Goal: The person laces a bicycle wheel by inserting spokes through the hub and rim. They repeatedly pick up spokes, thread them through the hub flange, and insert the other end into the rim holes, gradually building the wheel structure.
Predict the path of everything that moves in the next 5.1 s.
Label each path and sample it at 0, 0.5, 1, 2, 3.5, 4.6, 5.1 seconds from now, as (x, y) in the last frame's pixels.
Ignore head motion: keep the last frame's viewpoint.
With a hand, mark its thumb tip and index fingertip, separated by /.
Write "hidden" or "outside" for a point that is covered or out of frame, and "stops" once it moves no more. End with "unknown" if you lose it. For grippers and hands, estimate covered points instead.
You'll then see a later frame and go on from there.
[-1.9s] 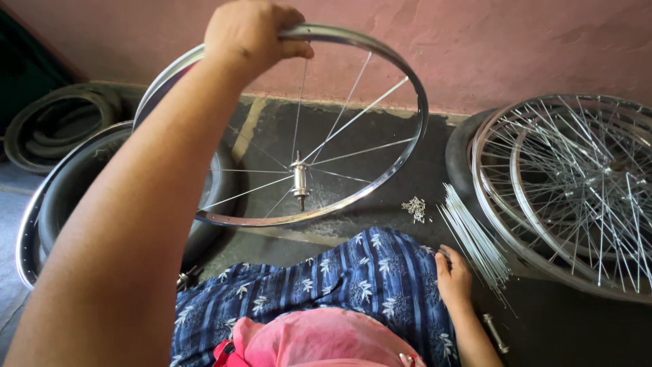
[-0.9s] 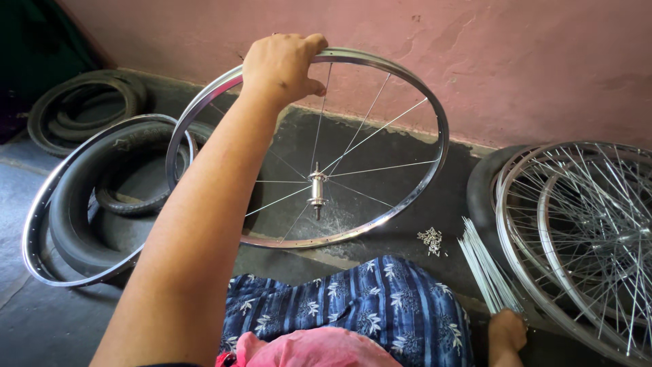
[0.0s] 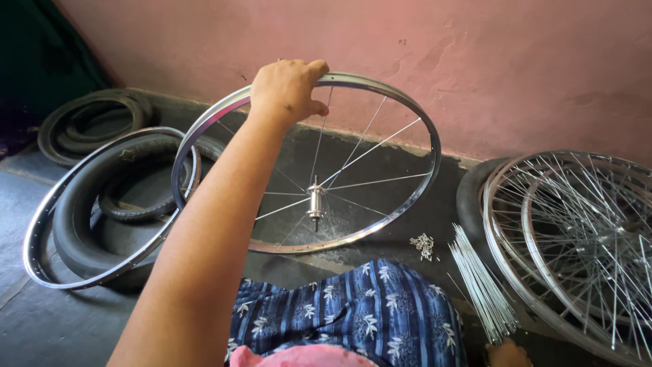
partly laced chrome bicycle wheel: (307, 163) (304, 158) (306, 160) (293, 148) (297, 148) (299, 158) (276, 157)
thin steel spoke: hidden hidden (415, 215) (341, 201) (295, 163) stops
left hand: (325, 114)/(319, 75) (322, 108)/(314, 70) (328, 103)/(320, 68) (308, 87)/(299, 49) (314, 89)/(307, 49) (315, 103)/(306, 68) (274, 101)/(258, 69)
right hand: (479, 336)/(505, 330) (510, 333)/(519, 339) (431, 281)/(424, 269) (361, 225)/(356, 226) (317, 229)/(342, 196) (494, 313)/(501, 315) (496, 310)/(500, 308)

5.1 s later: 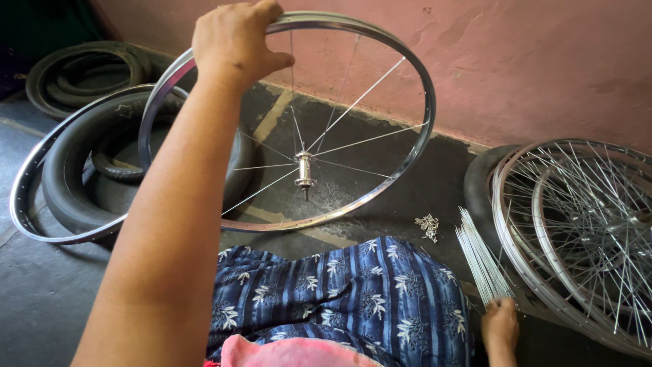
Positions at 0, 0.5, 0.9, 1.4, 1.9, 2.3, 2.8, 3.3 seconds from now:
thin steel spoke: hidden (325, 220) (321, 219) (318, 216) (313, 162) (309, 132) stops
left hand: (289, 59)/(275, 21) (285, 65)/(270, 23) (284, 65)/(269, 25) (285, 67)/(268, 26) (293, 68)/(279, 29) (297, 67)/(285, 27) (301, 68)/(297, 27) (307, 63)/(299, 23)
right hand: (492, 295)/(495, 294) (338, 295)/(334, 277) (327, 288)/(324, 270) (325, 280)/(321, 262) (325, 213)/(331, 190) (433, 250)/(437, 235) (464, 305)/(465, 301) (474, 273)/(479, 265)

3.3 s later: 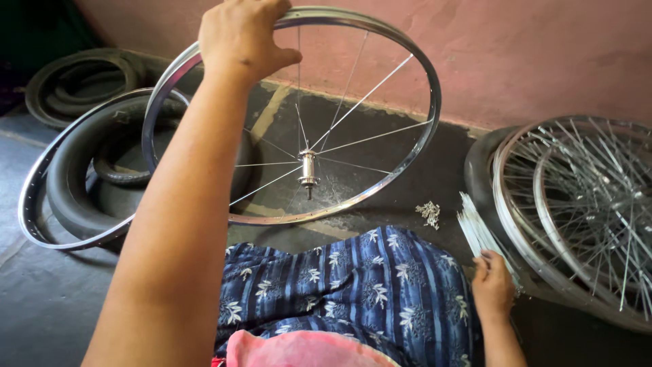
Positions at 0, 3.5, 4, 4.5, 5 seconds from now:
thin steel spoke: (477, 236) (352, 186) (348, 188) hidden hidden
right hand: (478, 258)/(484, 250) (370, 219)/(376, 218) (361, 215)/(363, 219) (385, 188)/(387, 169) (481, 286)/(493, 286)

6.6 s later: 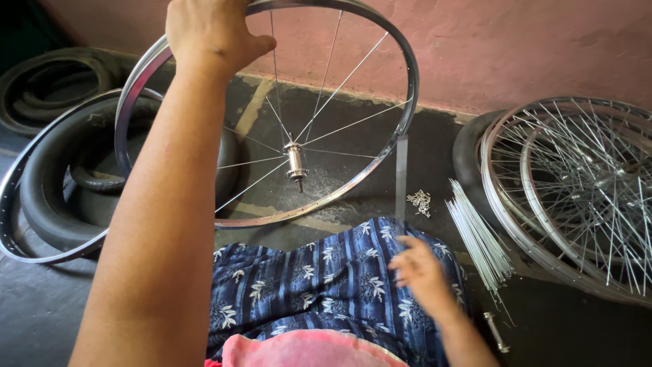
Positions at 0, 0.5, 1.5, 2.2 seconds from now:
thin steel spoke: (401, 194) (323, 204) (323, 203) (332, 198)
left hand: (270, 43)/(248, 8) (272, 43)/(259, 5) (272, 44)/(255, 8) (281, 42)/(263, 7)
right hand: (403, 261)/(401, 244) (341, 255)/(334, 239) (339, 251)/(332, 235) (347, 249)/(341, 228)

